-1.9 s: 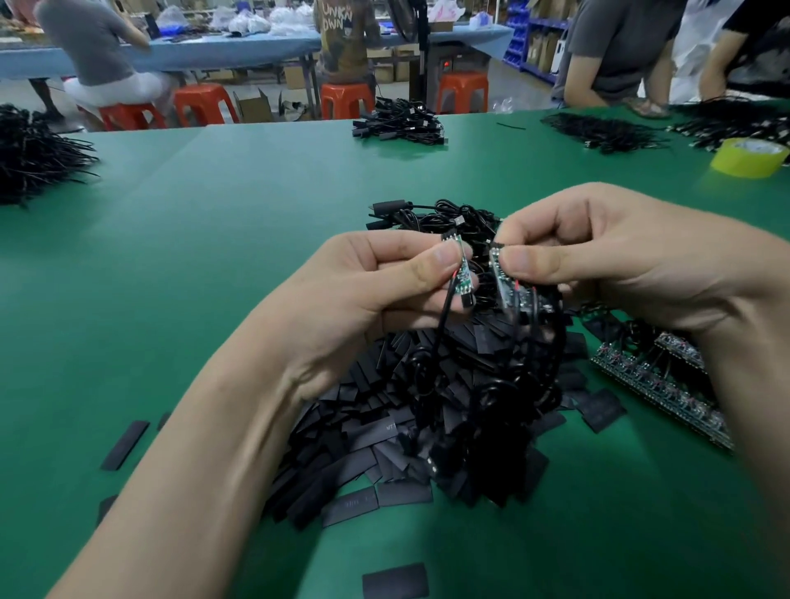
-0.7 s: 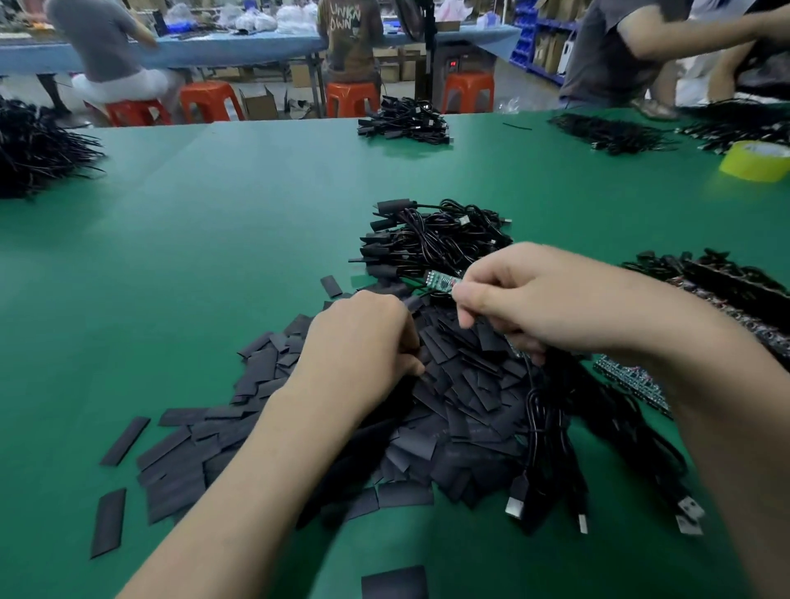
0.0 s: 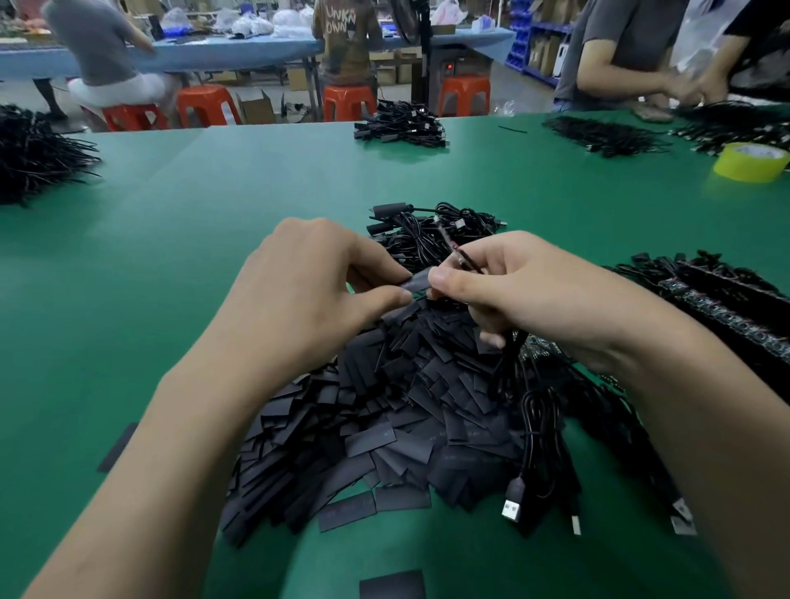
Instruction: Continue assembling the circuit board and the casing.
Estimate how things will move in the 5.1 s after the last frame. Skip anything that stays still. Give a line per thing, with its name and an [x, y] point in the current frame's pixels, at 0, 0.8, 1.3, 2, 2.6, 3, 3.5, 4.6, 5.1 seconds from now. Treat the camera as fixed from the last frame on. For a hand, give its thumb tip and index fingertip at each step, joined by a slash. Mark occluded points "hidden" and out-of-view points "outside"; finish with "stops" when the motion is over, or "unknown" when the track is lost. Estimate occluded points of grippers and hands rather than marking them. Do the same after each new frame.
small circuit board with USB cable: [454, 247] [462, 237] [459, 252] [460, 273] [459, 263] [460, 262] [466, 270] [467, 256] [472, 251]
black heat-shrink sleeve: [418, 280] [418, 264] [424, 259] [429, 280] [429, 269] [433, 266] [448, 272] [440, 260] [440, 251]
left hand: [414, 290]/[416, 277] [428, 273]/[428, 251] [432, 273]/[430, 253] [439, 291]/[446, 256] [429, 278]/[442, 264] [432, 277]/[440, 255] [451, 281]/[448, 259] [452, 272]/[463, 242] [452, 267]/[459, 239]
right hand: [425, 276]/[438, 309] [472, 233]/[494, 294] [473, 248]/[510, 302] [463, 259]/[506, 310] [470, 254]/[507, 307] [470, 256]/[507, 308] [465, 260]/[500, 310] [469, 256]/[472, 291] [480, 254]/[476, 294]

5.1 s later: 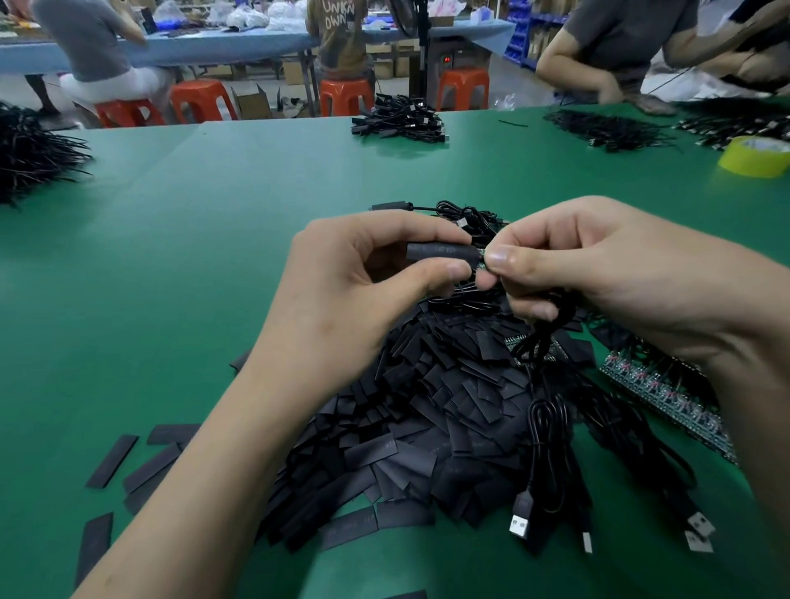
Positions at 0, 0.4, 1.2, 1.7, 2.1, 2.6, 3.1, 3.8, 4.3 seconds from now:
small circuit board with USB cable: [478, 257] [473, 257] [478, 237] [452, 256] [392, 291] [381, 259] [421, 234] hidden hidden
black heat-shrink sleeve: [442, 253] [439, 254] [443, 222] [426, 228] [394, 247] [347, 185] [389, 213] hidden hidden
circuit board strip with USB cables: [549, 415] [549, 415] [549, 415] [549, 415] [549, 415] [549, 415] [549, 415] [546, 414] [520, 411]
left hand: [456, 273]/[464, 244] [453, 271]/[460, 242] [449, 236]/[419, 193] [400, 220]/[408, 211] [379, 213]/[382, 205] [298, 169]/[305, 162] [430, 285]/[430, 297] [457, 335]/[454, 329] [494, 336]/[473, 318]
right hand: [487, 261]/[482, 303] [471, 253]/[484, 303] [481, 238]/[482, 264] [453, 257]/[443, 282] [432, 271]/[415, 307] [385, 307]/[380, 324] [433, 192]/[439, 175] [519, 364]/[526, 332] [496, 329]/[494, 304]

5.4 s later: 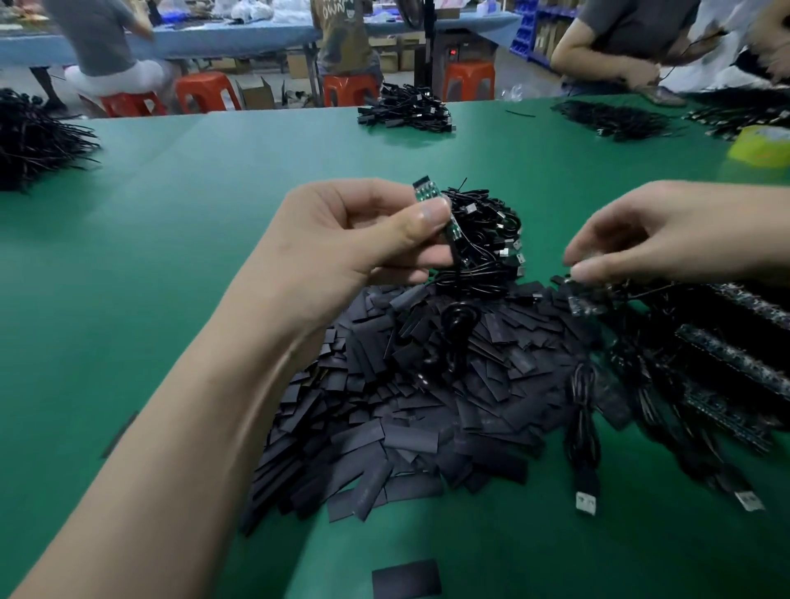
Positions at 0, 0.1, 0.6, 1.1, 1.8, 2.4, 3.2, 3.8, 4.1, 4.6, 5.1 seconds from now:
circuit board strip with USB cables: [590, 368] [570, 380] stops
small circuit board with USB cable: [439, 212] [444, 211] [437, 239] [450, 277] [453, 219] [470, 230] [477, 253] [469, 251] [473, 255] [473, 240] [474, 235]
black heat-shrink sleeve: hidden hidden hidden hidden [427, 260] [432, 239] [441, 258] [436, 252] [448, 257] [443, 239] [443, 232]
left hand: [443, 214]/[441, 228] [449, 218]/[446, 226] [437, 331]/[409, 335] [406, 354]/[399, 340] [462, 284]/[449, 260] [445, 261]/[440, 237] [451, 278]/[449, 243] [449, 271]/[452, 243] [458, 274]/[462, 241] [454, 241]/[457, 216] [449, 237]/[453, 210]
right hand: [574, 282]/[565, 279] [526, 257]/[513, 259] [443, 254]/[448, 302] [450, 284]/[468, 327] [441, 252]/[452, 288] [480, 217]/[513, 278] [478, 233]/[522, 280] [469, 238]/[504, 291] [463, 241]/[495, 294] [474, 235]/[462, 285] [473, 238]/[480, 278]

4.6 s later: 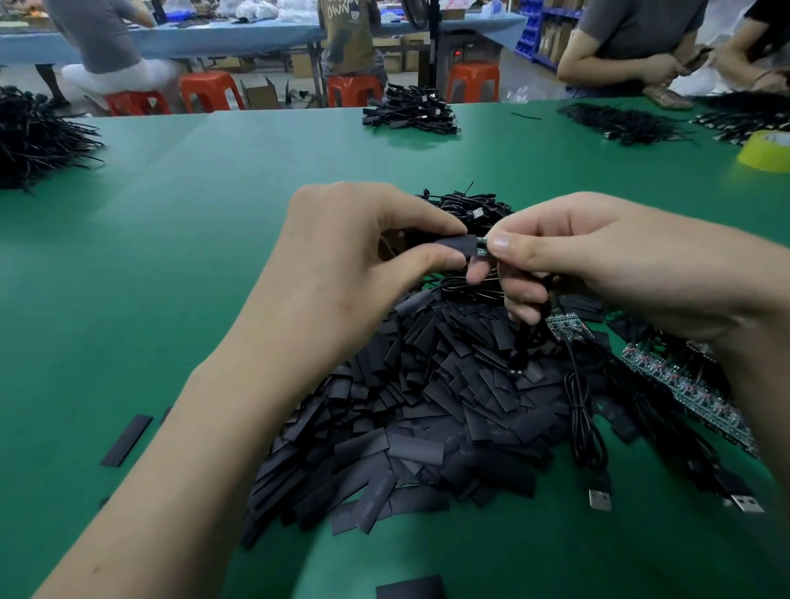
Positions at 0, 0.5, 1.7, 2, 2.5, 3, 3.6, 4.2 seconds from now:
small circuit board with USB cable: [481, 247] [483, 241] [481, 231] [481, 221] [481, 229] [456, 245] [454, 220] hidden
black heat-shrink sleeve: [452, 246] [452, 239] [446, 216] [447, 204] [457, 205] [407, 184] [408, 204] hidden
left hand: [464, 249]/[468, 223] [459, 245]/[463, 217] [465, 225]/[438, 173] [458, 200]/[427, 176] [434, 185]/[431, 190] [369, 165]/[374, 178] [433, 281]/[423, 302] [441, 286]/[435, 301]
right hand: [486, 243]/[471, 294] [484, 247]/[490, 287] [479, 239]/[475, 269] [481, 228]/[473, 256] [481, 235]/[472, 264] [466, 267]/[454, 293] [466, 182]/[480, 172] [551, 336]/[571, 321]

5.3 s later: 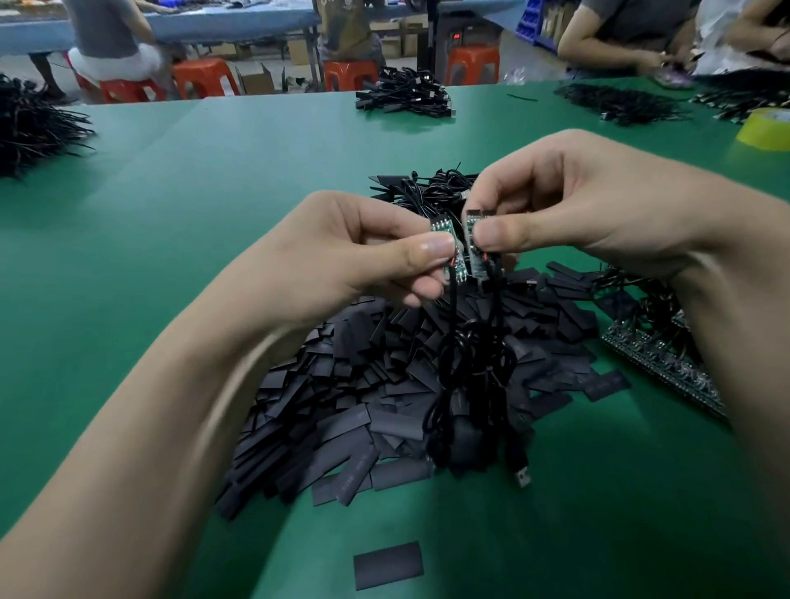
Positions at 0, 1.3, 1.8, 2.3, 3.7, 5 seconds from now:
circuit board strip with USB cables: [491, 340] [544, 358] stops
small circuit board with USB cable: [451, 249] [424, 258] [425, 218] [460, 205] [450, 237] [456, 237]
black heat-shrink sleeve: hidden hidden [416, 256] [389, 236] [394, 237] [416, 233]
left hand: [445, 258]/[450, 279] [364, 320]/[355, 309] [402, 251]/[398, 239] [407, 255]/[400, 232] [413, 258]/[409, 237] [437, 247]/[439, 218]
right hand: [482, 243]/[475, 247] [416, 277]/[436, 309] [418, 247]/[465, 271] [465, 196]/[499, 242] [443, 227]/[507, 259] [443, 225]/[478, 269]

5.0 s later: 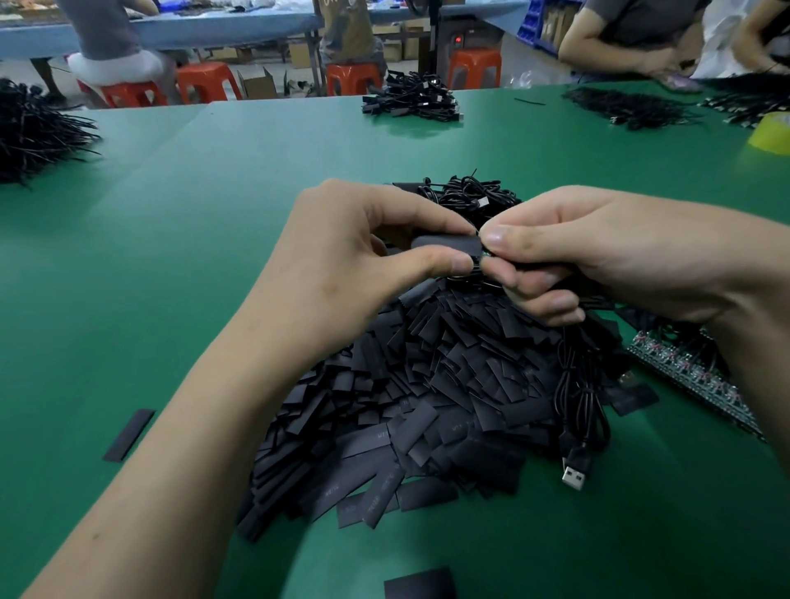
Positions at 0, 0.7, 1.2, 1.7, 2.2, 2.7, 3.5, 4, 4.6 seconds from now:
circuit board strip with USB cables: [580, 377] [580, 377] [580, 377] [580, 377] [580, 377] [580, 377] [580, 377] [584, 375] [584, 429]
small circuit board with USB cable: [483, 248] [480, 233] [478, 238] [478, 238] [480, 214] [443, 230] [449, 197] hidden hidden
black heat-shrink sleeve: [447, 246] [442, 228] [443, 236] [443, 233] [449, 196] [396, 170] [404, 190] hidden hidden
left hand: [470, 261]/[471, 231] [459, 237]/[467, 216] [457, 243]/[464, 221] [465, 242]/[470, 210] [441, 199]/[430, 181] [374, 165]/[361, 163] [433, 256]/[426, 263] [469, 298]/[464, 296] [523, 328]/[503, 326]
right hand: [478, 239]/[515, 285] [478, 231]/[487, 271] [482, 237]/[484, 271] [476, 236]/[489, 267] [480, 209]/[488, 237] [448, 272]/[430, 287] [477, 177]/[484, 184] [532, 278]/[547, 278] [534, 325]/[518, 327]

